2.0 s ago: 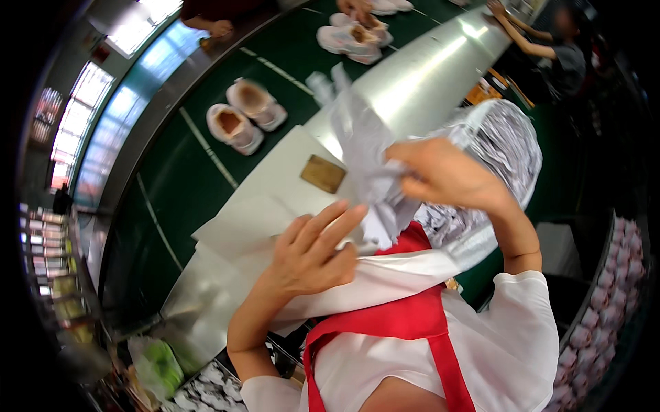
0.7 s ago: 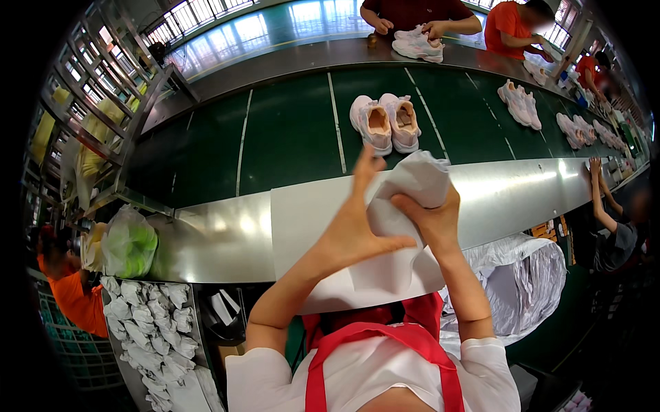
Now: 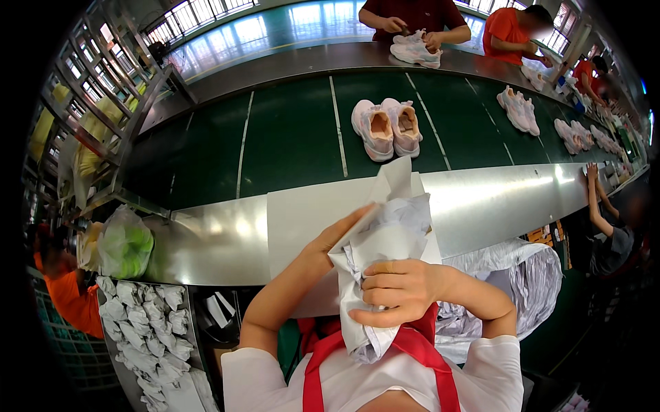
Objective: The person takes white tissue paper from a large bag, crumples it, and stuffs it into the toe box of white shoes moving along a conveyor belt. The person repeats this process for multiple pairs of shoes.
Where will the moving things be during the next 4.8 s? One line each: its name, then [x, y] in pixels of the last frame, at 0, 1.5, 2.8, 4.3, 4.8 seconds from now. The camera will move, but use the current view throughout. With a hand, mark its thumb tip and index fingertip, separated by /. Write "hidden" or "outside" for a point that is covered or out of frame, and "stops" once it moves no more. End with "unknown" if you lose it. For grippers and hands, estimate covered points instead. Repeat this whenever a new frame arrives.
brown rectangular block: [427, 213] [427, 213] [427, 213] [421, 200] [404, 208]
white sneaker: [373, 130] [373, 130] [395, 137] [432, 139] [432, 139]
white paper sheet: [376, 263] [393, 170] [402, 133] hidden hidden
white paper sheet: [299, 227] [299, 227] [299, 227] [397, 251] [374, 271]
left hand: [364, 197]/[388, 206] [375, 120]/[389, 135] [400, 136]/[395, 122] [389, 220]/[396, 220] [382, 223]/[381, 227]
right hand: [372, 302]/[358, 308] [398, 194]/[402, 164] [412, 130]/[417, 107] [417, 212]/[420, 202] [461, 276]/[460, 274]

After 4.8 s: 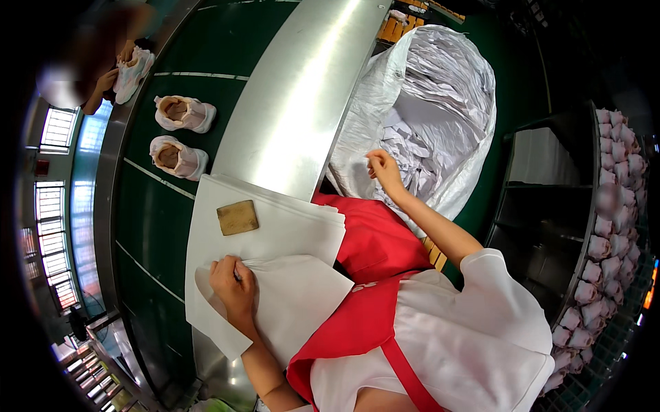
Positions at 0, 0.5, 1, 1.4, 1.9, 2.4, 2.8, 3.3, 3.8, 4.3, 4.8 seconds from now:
white paper sheet: [278, 299] [275, 311] [286, 312] [286, 308] [288, 305] [300, 320] [274, 326] [291, 303] [306, 291] [240, 271] [266, 279]
crumpled white tissue paper: hidden hidden hidden [410, 156] [433, 139] [296, 189] [244, 279] [245, 264] [164, 273] [140, 343] hidden
crumpled white tissue paper: hidden hidden hidden hidden hidden hidden [421, 132] [423, 134] [300, 246] [132, 307] [161, 323]
left hand: [237, 265]/[239, 269] [234, 269]/[236, 274] [237, 270]/[239, 274] [237, 270]/[240, 275] [236, 269]/[239, 275] [252, 298]/[250, 301] [201, 314]/[199, 286] [227, 296]/[221, 279] [274, 295]/[247, 277] [156, 300]/[138, 300] [155, 333]/[129, 294]
right hand: [368, 161]/[365, 159] [332, 172]/[330, 171] [346, 160]/[345, 157] [403, 167]/[411, 155] [467, 131]/[467, 143] [326, 202]/[324, 179] [382, 158]/[387, 145] [445, 142]/[450, 146] [296, 263]/[264, 238] [210, 262]/[150, 201] [221, 328]/[175, 277]

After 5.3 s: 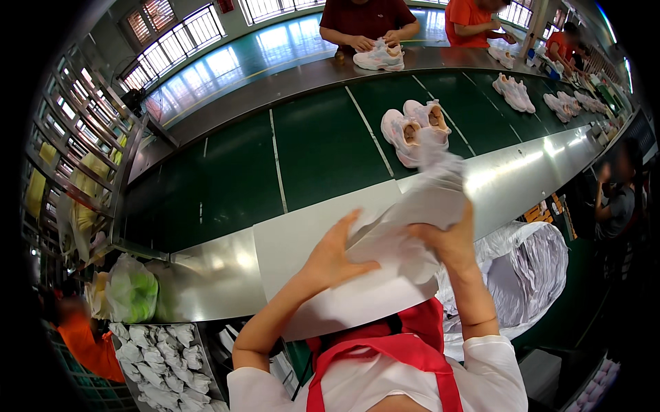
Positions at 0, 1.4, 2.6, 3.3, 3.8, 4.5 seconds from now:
brown rectangular block: hidden hidden hidden [397, 220] [396, 222] [381, 235]
white paper sheet: [407, 227] [363, 212] [373, 194] [206, 274] [193, 280] [193, 280]
white paper sheet: [299, 242] [299, 242] [299, 242] [299, 242] [299, 242] [338, 262]
left hand: [374, 265]/[357, 210] [371, 210]/[350, 193] [372, 223]/[331, 190] [209, 274]/[193, 272] [220, 247]/[200, 235] [361, 236]/[366, 226]
right hand: [401, 230]/[412, 188] [372, 245]/[393, 188] [370, 230]/[379, 202] [405, 233]/[402, 210] [398, 226]/[399, 205] [383, 240]/[386, 231]

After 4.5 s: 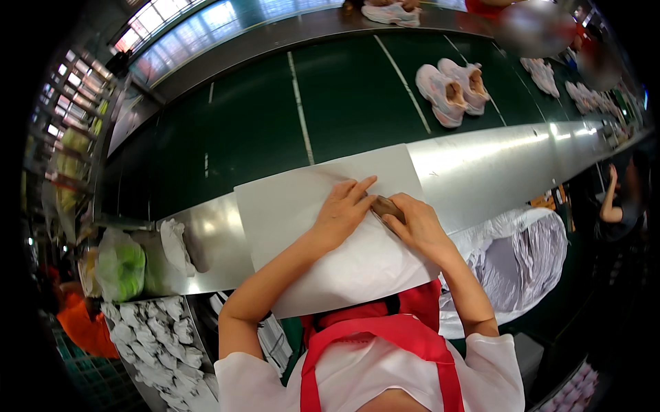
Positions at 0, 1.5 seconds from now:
brown rectangular block: [387, 209] [410, 191]
white paper sheet: [335, 237] [377, 249]
left hand: [362, 206]/[369, 196] [467, 271]/[475, 260]
right hand: [388, 214]/[392, 203] [423, 230]/[423, 228]

